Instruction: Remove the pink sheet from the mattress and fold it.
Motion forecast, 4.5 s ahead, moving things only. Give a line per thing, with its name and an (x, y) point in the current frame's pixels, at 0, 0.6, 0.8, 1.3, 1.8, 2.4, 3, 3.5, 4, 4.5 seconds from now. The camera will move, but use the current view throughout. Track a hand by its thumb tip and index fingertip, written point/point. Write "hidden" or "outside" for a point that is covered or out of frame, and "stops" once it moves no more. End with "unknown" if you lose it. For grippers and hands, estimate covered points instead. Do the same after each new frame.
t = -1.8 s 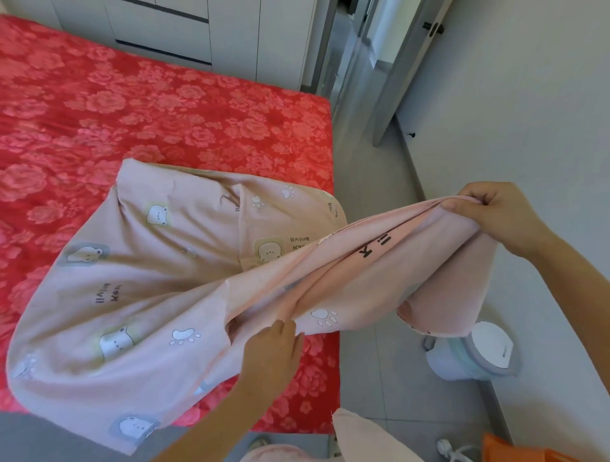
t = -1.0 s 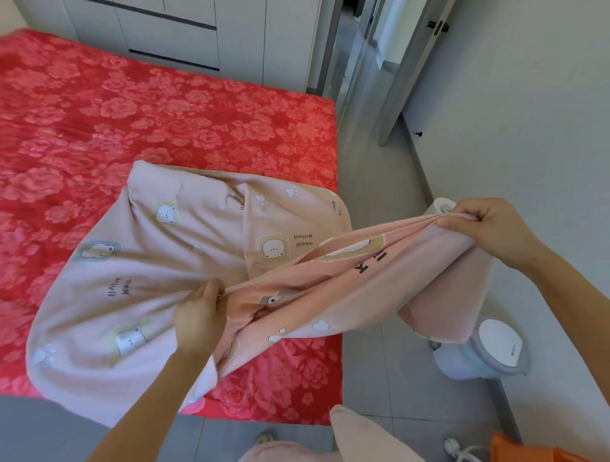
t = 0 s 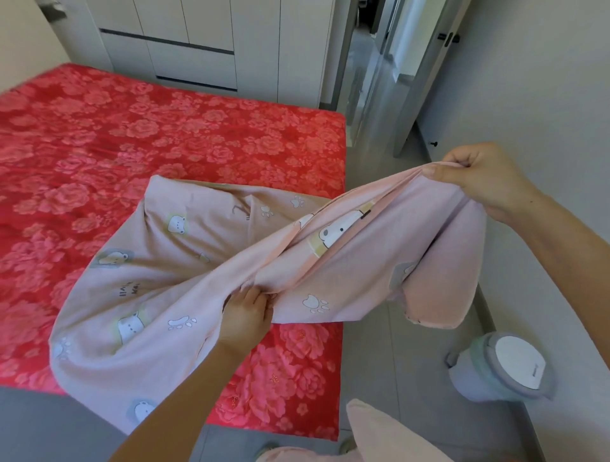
pink bear-print sheet: (238, 267) (257, 287) (261, 286) (261, 253) (263, 263) (273, 267) (257, 275) (249, 264) (253, 266) (255, 268)
left hand: (265, 301)/(262, 309) (260, 371)/(252, 365) (247, 350)/(266, 325) (299, 287)/(304, 275) (362, 226)/(341, 227) (173, 307)/(175, 297) (232, 323)/(251, 315) (266, 302)/(272, 286) (273, 296)/(273, 295) (250, 313)/(266, 306)
right hand: (413, 175)/(438, 181) (425, 188)/(442, 200) (431, 184)/(453, 197) (443, 183)/(465, 199) (425, 178)/(444, 191) (434, 172)/(457, 187) (447, 162)/(457, 176) (440, 153)/(462, 169) (440, 152)/(463, 167) (451, 157)/(468, 172)

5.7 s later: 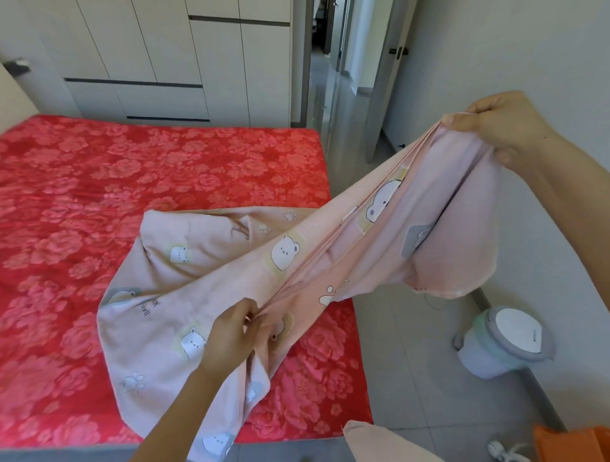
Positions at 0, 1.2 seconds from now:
left hand: (259, 315)/(256, 318) (322, 258)/(298, 274)
right hand: (436, 118)/(460, 123) (378, 19)/(393, 38)

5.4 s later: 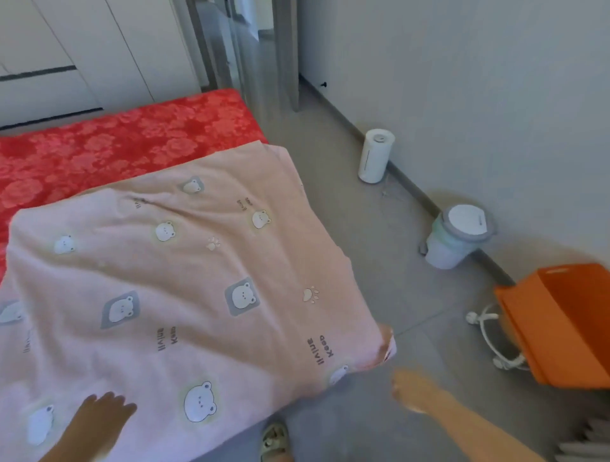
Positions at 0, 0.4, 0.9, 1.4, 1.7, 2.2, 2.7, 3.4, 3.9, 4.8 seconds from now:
pink bear-print sheet: (181, 300) (181, 300) (293, 252) (162, 289) (162, 289) (162, 289) (162, 289) (257, 167) (251, 167) (244, 152)
left hand: (102, 451)/(134, 422) (271, 330)/(289, 321) (331, 278)/(333, 277) (335, 255)/(329, 255) (329, 232)/(324, 236) (290, 173)/(287, 177) (260, 138)/(260, 141) (264, 148)/(261, 151) (262, 143)/(258, 150) (231, 142)/(231, 144)
right hand: (397, 377)/(394, 378) (396, 336)/(404, 356) (407, 347)/(407, 350) (396, 280)/(391, 284) (374, 231)/(370, 230) (327, 159)/(326, 162) (289, 137)/(291, 149) (283, 140)/(283, 150) (299, 149)/(302, 151) (280, 123)/(279, 117)

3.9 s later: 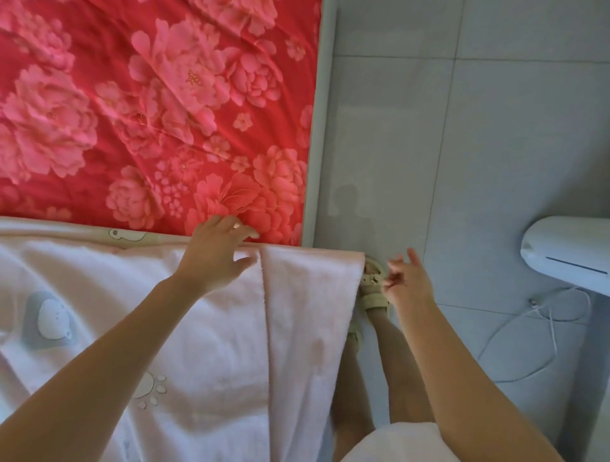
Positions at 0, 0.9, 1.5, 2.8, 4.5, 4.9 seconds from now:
pink bear-print sheet: (181, 357) (142, 371) (171, 341) outside outside outside
left hand: (256, 260)/(250, 246) (142, 250)/(144, 252) (149, 230)/(145, 223) (24, 354)/(23, 347) outside outside
right hand: (380, 267)/(396, 247) (323, 289)/(316, 299) (330, 258)/(333, 262) outside unknown

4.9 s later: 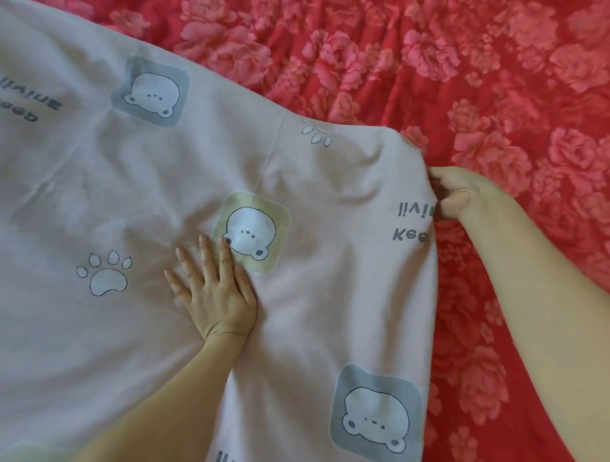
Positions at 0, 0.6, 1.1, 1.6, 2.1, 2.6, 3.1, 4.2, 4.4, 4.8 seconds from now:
pink bear-print sheet: (172, 238) (194, 229) (185, 226) (180, 226) (189, 226) (189, 226) (184, 231) (132, 306) stops
left hand: (236, 266)/(219, 240) (237, 266)/(220, 242) (237, 267)/(220, 241) (237, 266)/(219, 243) (236, 269)/(218, 244) (236, 269)/(219, 242) (236, 268)/(218, 241) (237, 269)/(225, 239) (237, 268)/(226, 239) (244, 265)/(233, 235)
right hand: (404, 174)/(409, 179) (465, 113)/(487, 102) (382, 161)/(389, 131) (396, 150)/(414, 144) (502, 88)/(485, 93) (455, 130)/(454, 140) (451, 130)/(441, 146) unknown

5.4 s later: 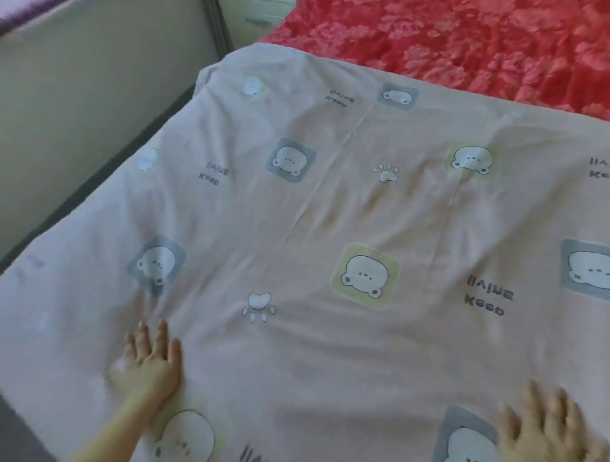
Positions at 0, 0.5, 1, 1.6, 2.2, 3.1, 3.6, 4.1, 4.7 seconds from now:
pink bear-print sheet: (324, 271) (324, 271) (324, 271) (324, 271) (37, 217) outside outside (209, 325) outside
left hand: (174, 339)/(160, 319) outside outside outside outside outside (75, 344)/(140, 317) (216, 300)/(225, 286) outside
right hand: (494, 409)/(518, 418) outside/(271, 425) outside outside/(20, 266) (4, 290)/(40, 263) outside outside outside outside

